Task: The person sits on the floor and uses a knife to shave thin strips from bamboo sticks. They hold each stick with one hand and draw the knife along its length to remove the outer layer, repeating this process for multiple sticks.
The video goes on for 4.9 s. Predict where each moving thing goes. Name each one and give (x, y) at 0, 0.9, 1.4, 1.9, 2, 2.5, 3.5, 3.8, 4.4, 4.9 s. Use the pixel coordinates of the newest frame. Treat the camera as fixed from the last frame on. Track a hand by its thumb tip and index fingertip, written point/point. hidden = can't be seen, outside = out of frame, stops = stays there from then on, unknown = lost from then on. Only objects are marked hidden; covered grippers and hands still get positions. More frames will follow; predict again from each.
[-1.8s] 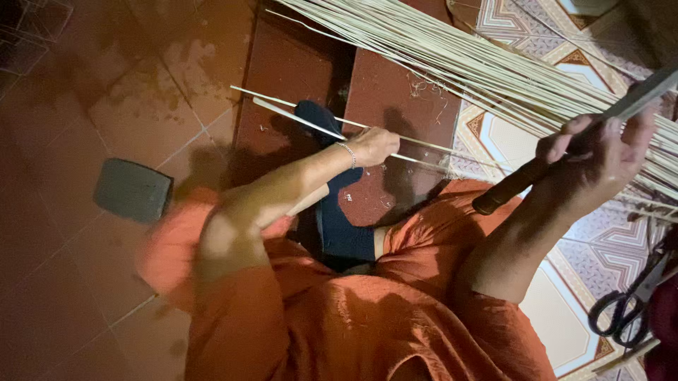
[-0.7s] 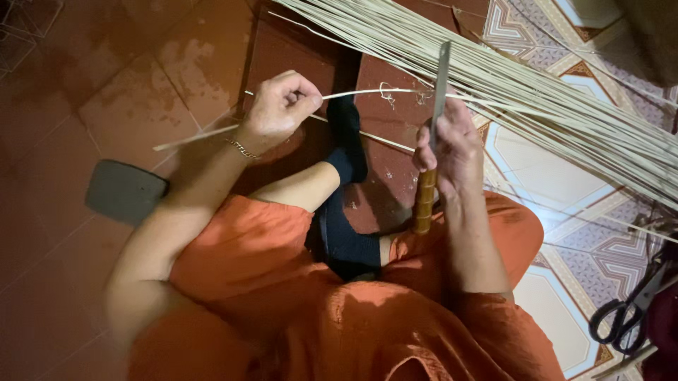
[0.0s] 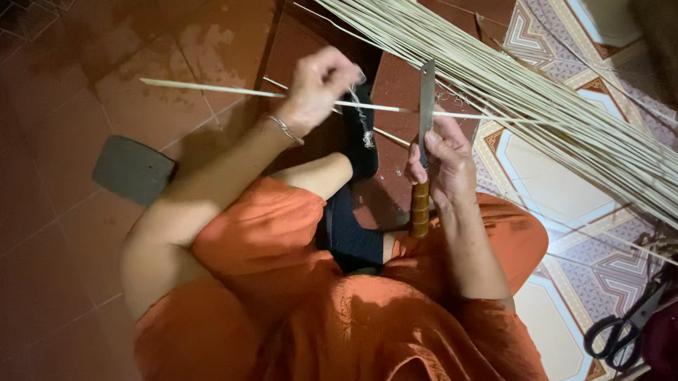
knife with wooden handle: (424, 148) (405, 147) (403, 150) (424, 138) (430, 135) (448, 130) (433, 137) (439, 134) (478, 128) (423, 133)
thin bamboo strip: (366, 106) (343, 110) (424, 119) (401, 115) (406, 112) (405, 107) (412, 119) (407, 116) (404, 113) (406, 121)
left hand: (356, 71)/(353, 77) (380, 116)/(381, 105) (375, 122)/(376, 120) (352, 121)/(357, 123) (346, 118)/(350, 121) (313, 111)/(317, 112) (369, 130)/(364, 132) (350, 127)/(345, 130) (330, 124)/(326, 128) (364, 133)/(369, 126)
right hand: (430, 134)/(426, 104) (409, 134)/(404, 105) (404, 137)/(400, 121) (430, 122)/(429, 115) (442, 118)/(441, 114) (459, 113)/(460, 111) (438, 124)/(442, 117) (445, 119)/(449, 113) (486, 110)/(489, 107) (431, 124)/(436, 119)

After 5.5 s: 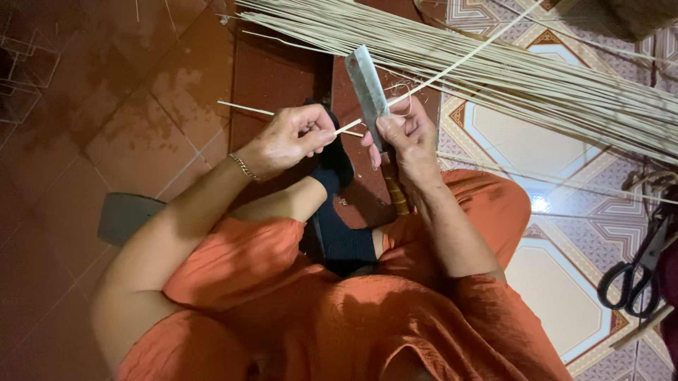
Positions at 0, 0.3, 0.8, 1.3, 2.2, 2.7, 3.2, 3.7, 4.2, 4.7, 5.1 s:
knife with wooden handle: (378, 129) (407, 114) (422, 108) (374, 129) (392, 119) (416, 113) (410, 114) (385, 123) (430, 105) (490, 101) (401, 128)
thin bamboo strip: (352, 125) (350, 120) (347, 115) (351, 124) (342, 127) (331, 129) (321, 136) (327, 134) (316, 138) (296, 124) (315, 111)
left hand: (333, 135)/(329, 139) (310, 139)/(308, 141) (279, 142)/(278, 144) (342, 135)/(343, 135) (324, 138)/(319, 144) (306, 144)/(301, 148) (303, 144)/(309, 136) (332, 135)/(328, 137) (317, 140)/(314, 143) (301, 126)/(302, 127) (317, 113)/(317, 113)
right hand: (383, 117)/(387, 112) (414, 99)/(417, 97) (426, 92)/(429, 90) (377, 116)/(382, 112) (396, 103)/(398, 100) (423, 91)/(424, 90) (409, 96)/(414, 94) (387, 109)/(390, 105) (436, 85)/(439, 87) (512, 76)/(505, 74) (400, 107)/(396, 82)

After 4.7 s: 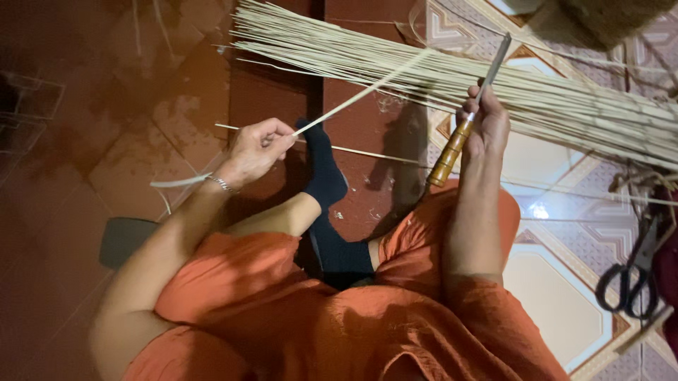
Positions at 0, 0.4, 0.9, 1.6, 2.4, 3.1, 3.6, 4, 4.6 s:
knife with wooden handle: (472, 111) (389, 138) (415, 127) (371, 154) (355, 161) (368, 151) (356, 164) (377, 149) (383, 141)
thin bamboo strip: (288, 137) (306, 124) (365, 113) (379, 103) (369, 115) (376, 110) (374, 115) (383, 110) (366, 119)
left hand: (293, 138)/(294, 139) (308, 126)/(308, 126) (327, 128)/(326, 132) (344, 134)/(341, 130) (338, 136)/(339, 128) (344, 139)/(342, 135) (340, 140)/(340, 130) (341, 141)/(340, 140) (337, 142)/(336, 139)
right hand: (491, 87)/(485, 86) (387, 118)/(382, 95) (415, 108)/(419, 94) (369, 133)/(368, 118) (350, 144)/(346, 128) (364, 133)/(367, 125) (350, 146)/(352, 137) (377, 128)/(379, 121) (379, 123)/(385, 118)

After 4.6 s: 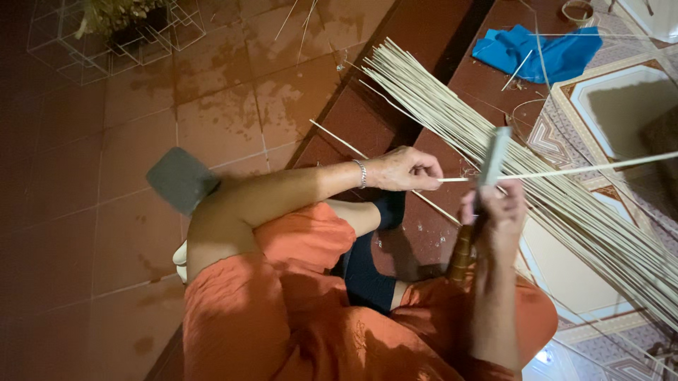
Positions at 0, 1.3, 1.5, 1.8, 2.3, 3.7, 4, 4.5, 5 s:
knife with wooden handle: (479, 203) (442, 206) (456, 208) (507, 202) (466, 194) (529, 197) (440, 204) (629, 231) (442, 208)
thin bamboo strip: (471, 179) (470, 179) (478, 181) (442, 178) (433, 178) (407, 167) (401, 171) (442, 188) (459, 180)
left hand: (435, 186)/(432, 183) (434, 185)/(429, 184) (432, 185)/(426, 186) (425, 182)/(421, 182) (430, 183)/(427, 181) (413, 169)/(410, 170) (420, 176)/(415, 176) (413, 182)/(412, 187) (432, 182)/(420, 183)
right hand: (484, 187)/(490, 185) (448, 191)/(453, 186) (462, 191)/(467, 189) (516, 190)/(524, 187) (470, 184)/(476, 182) (536, 184)/(540, 175) (446, 188)/(446, 178) (640, 218)/(642, 219) (446, 194)/(449, 181)

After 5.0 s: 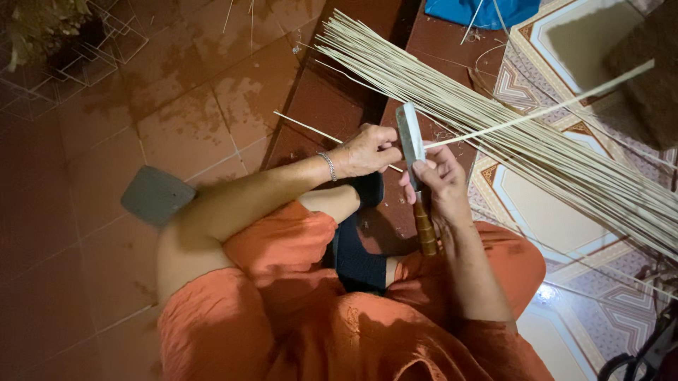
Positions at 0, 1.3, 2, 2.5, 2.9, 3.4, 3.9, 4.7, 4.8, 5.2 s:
knife with wooden handle: (417, 178) (462, 167) (412, 175) (444, 162) (464, 159) (435, 168) (457, 164) (466, 162) (476, 160) (485, 157)
thin bamboo strip: (429, 146) (406, 151) (431, 149) (438, 144) (452, 148) (413, 152) (401, 153) (360, 156) (358, 155) (353, 129)
left hand: (403, 153)/(392, 156) (367, 153)/(365, 155) (378, 159)/(376, 160) (355, 150)/(352, 151) (362, 160)/(364, 156) (381, 159)/(379, 159) (374, 158)/(373, 156) (379, 156)/(375, 157) (376, 155)/(373, 155) (368, 132)/(369, 131)
right hand: (418, 163)/(419, 149) (465, 147)/(468, 150) (416, 161)/(415, 159) (452, 150)/(453, 151) (463, 147)/(465, 149) (437, 155)/(437, 153) (458, 150)/(459, 152) (475, 149)/(473, 151) (486, 148)/(486, 149) (490, 151)/(498, 121)

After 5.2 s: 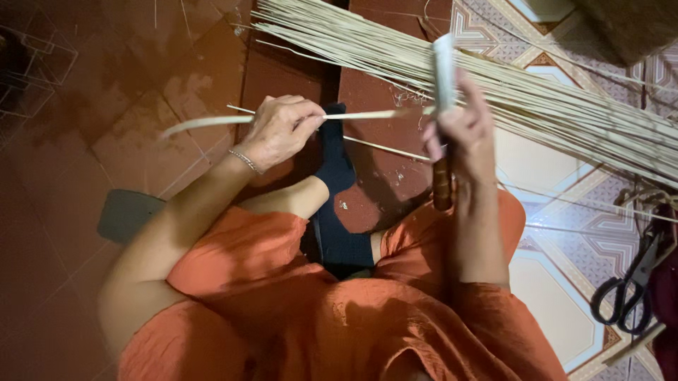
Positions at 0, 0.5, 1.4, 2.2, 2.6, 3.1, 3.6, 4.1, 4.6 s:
knife with wooden handle: (444, 122) (407, 140) (410, 144) (361, 151) (383, 137) (348, 159) (402, 140) (374, 161) (377, 159)
thin bamboo strip: (302, 116) (276, 63) (331, 65) (378, 98) (390, 101) (380, 104) (408, 103) (406, 103) (404, 109)
left hand: (319, 116)/(320, 116) (318, 90)/(309, 89) (326, 87)/(336, 91) (326, 138)/(329, 141) (298, 152)/(298, 157) (322, 150)/(325, 151) (307, 159)/(307, 159) (326, 157)/(322, 159) (329, 163)/(331, 158)
right hand: (447, 114)/(452, 80) (406, 124)/(402, 115) (407, 132)/(401, 97) (358, 135)/(354, 123) (382, 123)/(382, 112) (348, 145)/(347, 135) (398, 122)/(402, 113) (369, 142)/(370, 132) (374, 140)/(376, 132)

